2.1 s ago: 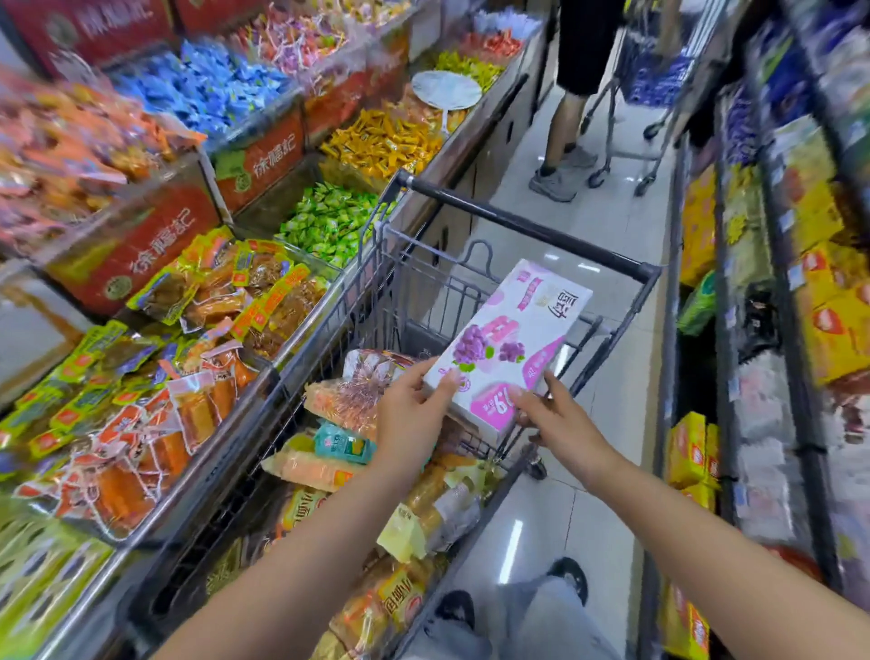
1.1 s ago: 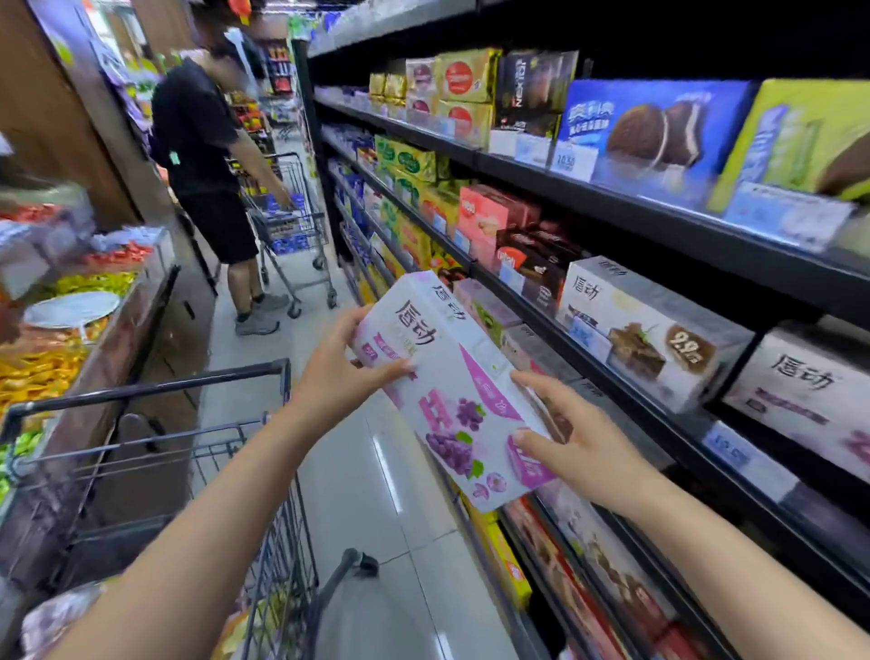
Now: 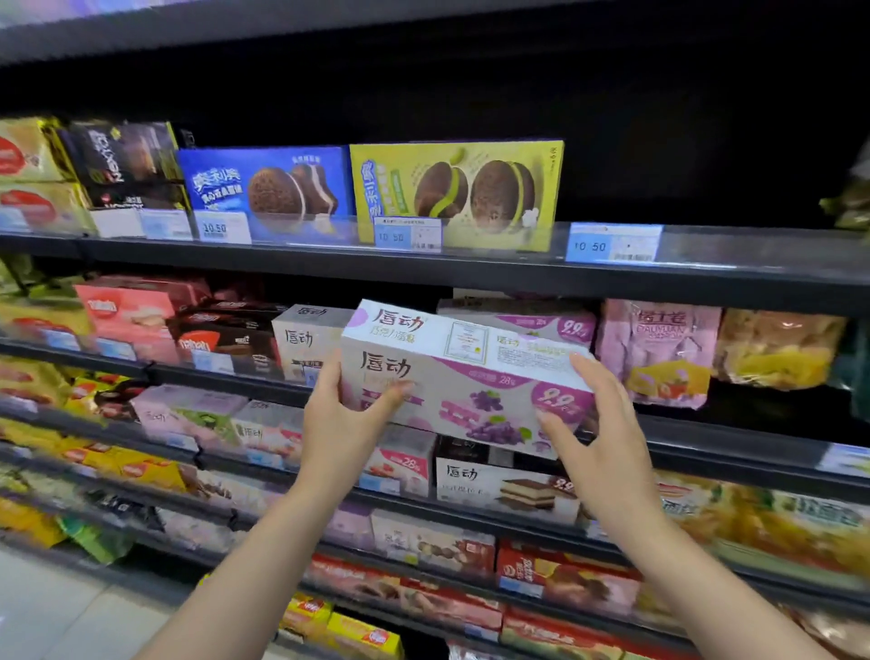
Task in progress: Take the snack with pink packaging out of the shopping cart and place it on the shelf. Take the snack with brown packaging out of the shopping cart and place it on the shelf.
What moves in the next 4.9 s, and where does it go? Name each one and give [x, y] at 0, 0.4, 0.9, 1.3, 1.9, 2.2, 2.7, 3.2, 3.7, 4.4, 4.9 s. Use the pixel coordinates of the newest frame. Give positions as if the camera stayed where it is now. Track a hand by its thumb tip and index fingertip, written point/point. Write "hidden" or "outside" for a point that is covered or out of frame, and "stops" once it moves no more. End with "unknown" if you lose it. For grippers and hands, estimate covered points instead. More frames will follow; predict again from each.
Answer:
white and pink grape cake box: [469, 378] [534, 352] [528, 353] [512, 366] [529, 368] stops
left hand: [409, 387]/[379, 380] [476, 371]/[434, 311] [481, 359]/[432, 351] [446, 379]/[423, 360] [441, 422]/[420, 377] [386, 582]/[345, 552] outside unknown
right hand: [539, 411]/[565, 351] [605, 389]/[625, 333] [592, 372]/[605, 332] [581, 379]/[587, 351] [538, 437]/[518, 407] [463, 565]/[435, 542] outside outside outside outside outside

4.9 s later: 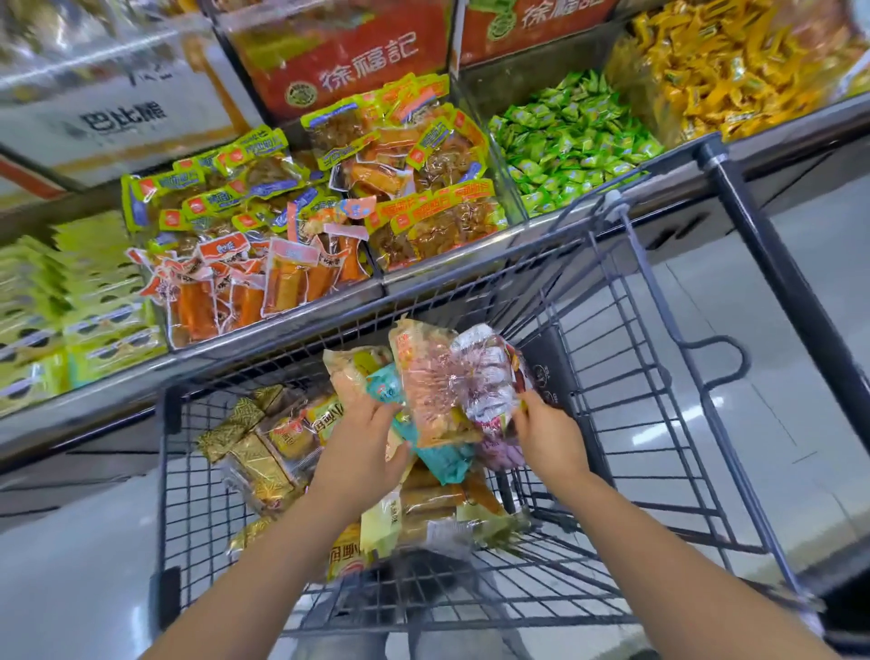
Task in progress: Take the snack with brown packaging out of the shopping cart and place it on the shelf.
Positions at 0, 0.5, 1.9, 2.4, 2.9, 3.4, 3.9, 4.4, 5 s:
left hand: [412, 440]/[400, 403] [494, 473]/[455, 362] unknown
right hand: [520, 405]/[521, 409] [531, 406]/[536, 433] unknown

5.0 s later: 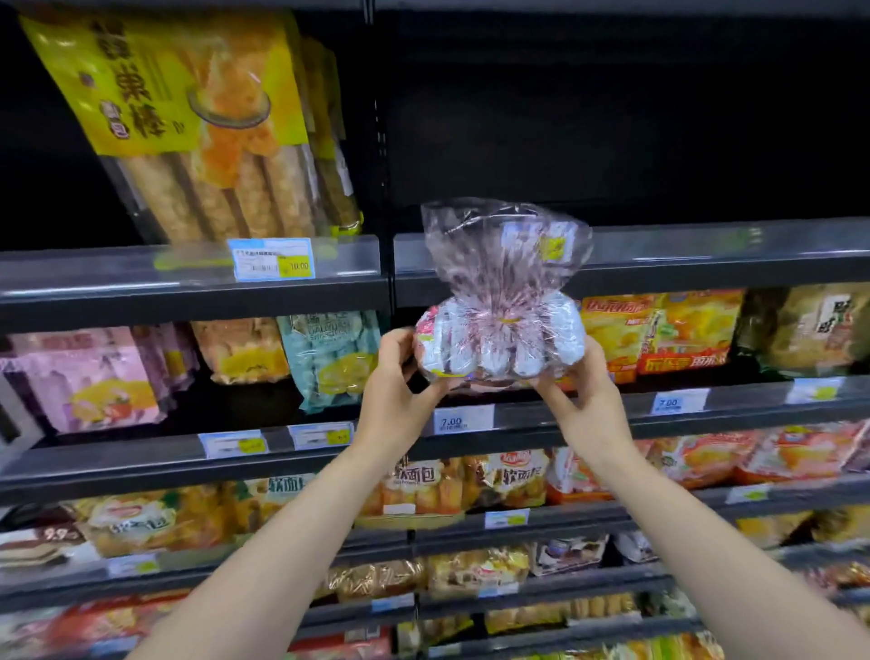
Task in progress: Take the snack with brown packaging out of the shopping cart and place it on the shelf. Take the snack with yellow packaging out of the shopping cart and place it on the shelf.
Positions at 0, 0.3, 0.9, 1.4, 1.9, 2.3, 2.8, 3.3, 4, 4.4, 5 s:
brown and white chocolate pie bag: [499, 340] [487, 352] [481, 355] [481, 353] [486, 346] stops
left hand: [455, 382]/[428, 338] [451, 386]/[418, 349] [445, 338]/[411, 321] [444, 332]/[412, 328] [446, 378]/[418, 357] [393, 594]/[349, 560] unknown
right hand: [534, 380]/[558, 329] [513, 387]/[531, 371] [510, 339]/[526, 334] [508, 373]/[532, 317] [535, 392]/[530, 347] [462, 524]/[429, 476] outside unknown

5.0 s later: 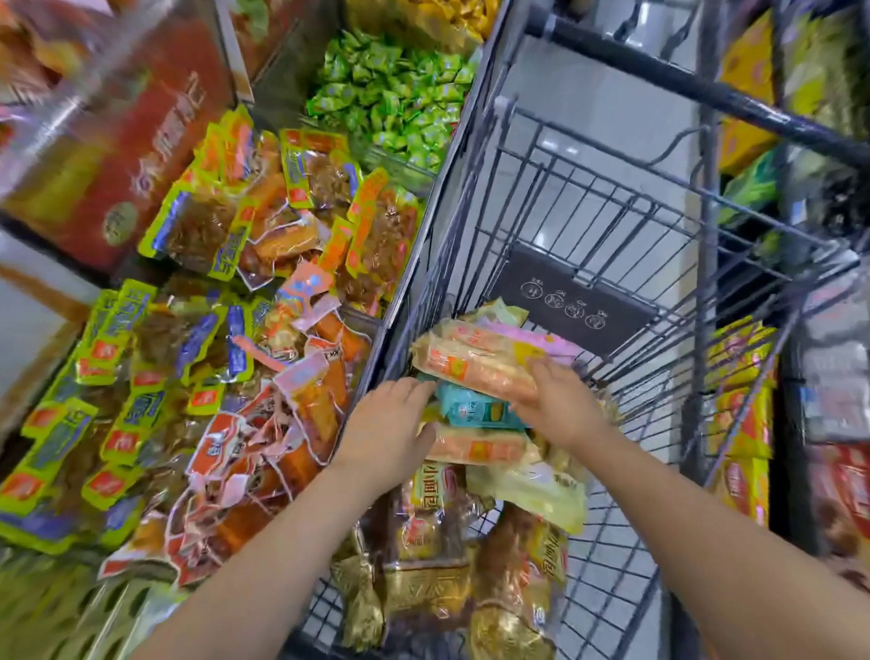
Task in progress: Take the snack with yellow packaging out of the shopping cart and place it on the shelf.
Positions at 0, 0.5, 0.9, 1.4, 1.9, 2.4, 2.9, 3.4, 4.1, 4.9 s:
yellow Swiss roll pack: [478, 362] [488, 378] [543, 416] outside hidden hidden hidden hidden hidden hidden
left hand: [438, 417]/[434, 376] [458, 433]/[443, 396] [589, 419]/[510, 391] outside unknown
right hand: [511, 406]/[527, 360] [530, 422]/[531, 378] [592, 515]/[607, 455] outside unknown

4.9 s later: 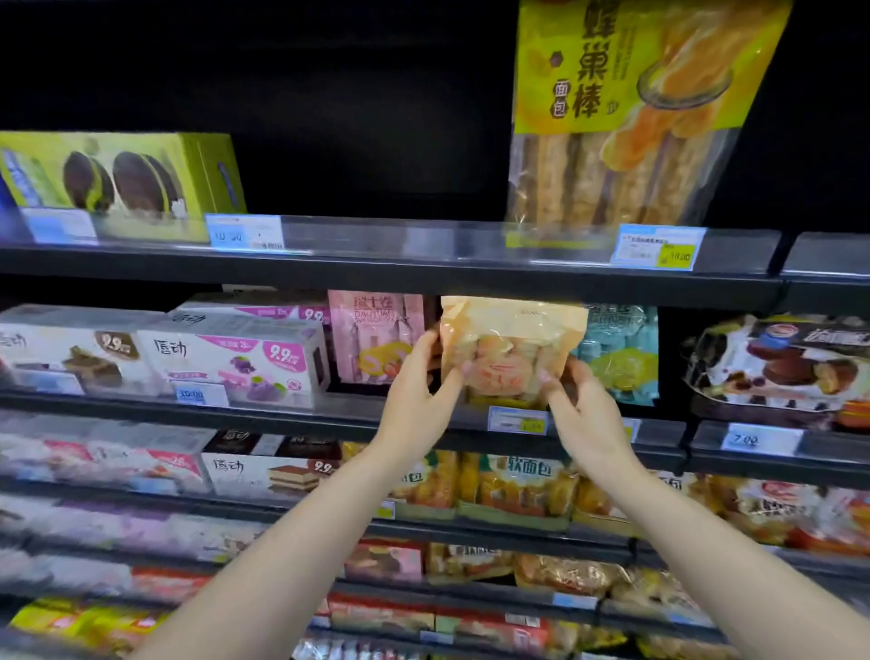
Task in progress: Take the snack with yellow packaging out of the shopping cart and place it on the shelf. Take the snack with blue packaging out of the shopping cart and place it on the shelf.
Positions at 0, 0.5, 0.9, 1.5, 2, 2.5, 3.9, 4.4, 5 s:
left hand: [471, 359]/[455, 330] [464, 341]/[450, 311] [464, 370]/[441, 321] [472, 366]/[449, 309] [473, 407]/[451, 345] outside unknown
right hand: [540, 369]/[536, 360] [535, 345]/[541, 332] [524, 374]/[538, 321] [513, 370]/[527, 319] [557, 416]/[547, 355] outside outside outside outside

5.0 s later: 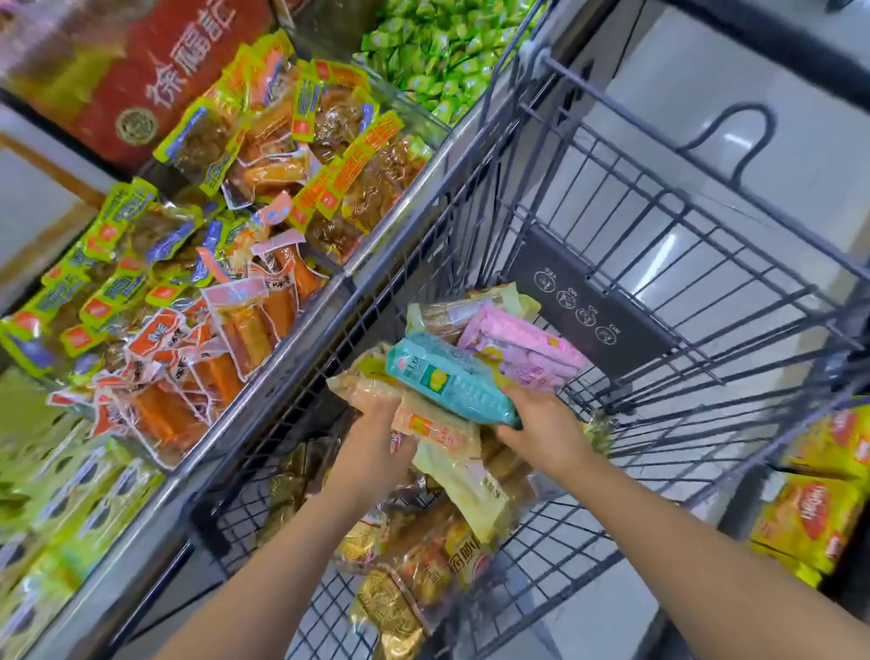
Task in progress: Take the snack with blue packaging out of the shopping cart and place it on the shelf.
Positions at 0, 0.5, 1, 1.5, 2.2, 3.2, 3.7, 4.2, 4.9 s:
teal blue Swiss roll pack: [453, 381] [440, 385] [327, 511] hidden hidden hidden hidden hidden hidden
left hand: [418, 430]/[397, 390] [456, 399]/[437, 382] [257, 613]/[258, 520] unknown
right hand: [500, 424]/[499, 382] [483, 497]/[500, 430] outside/[441, 658] unknown

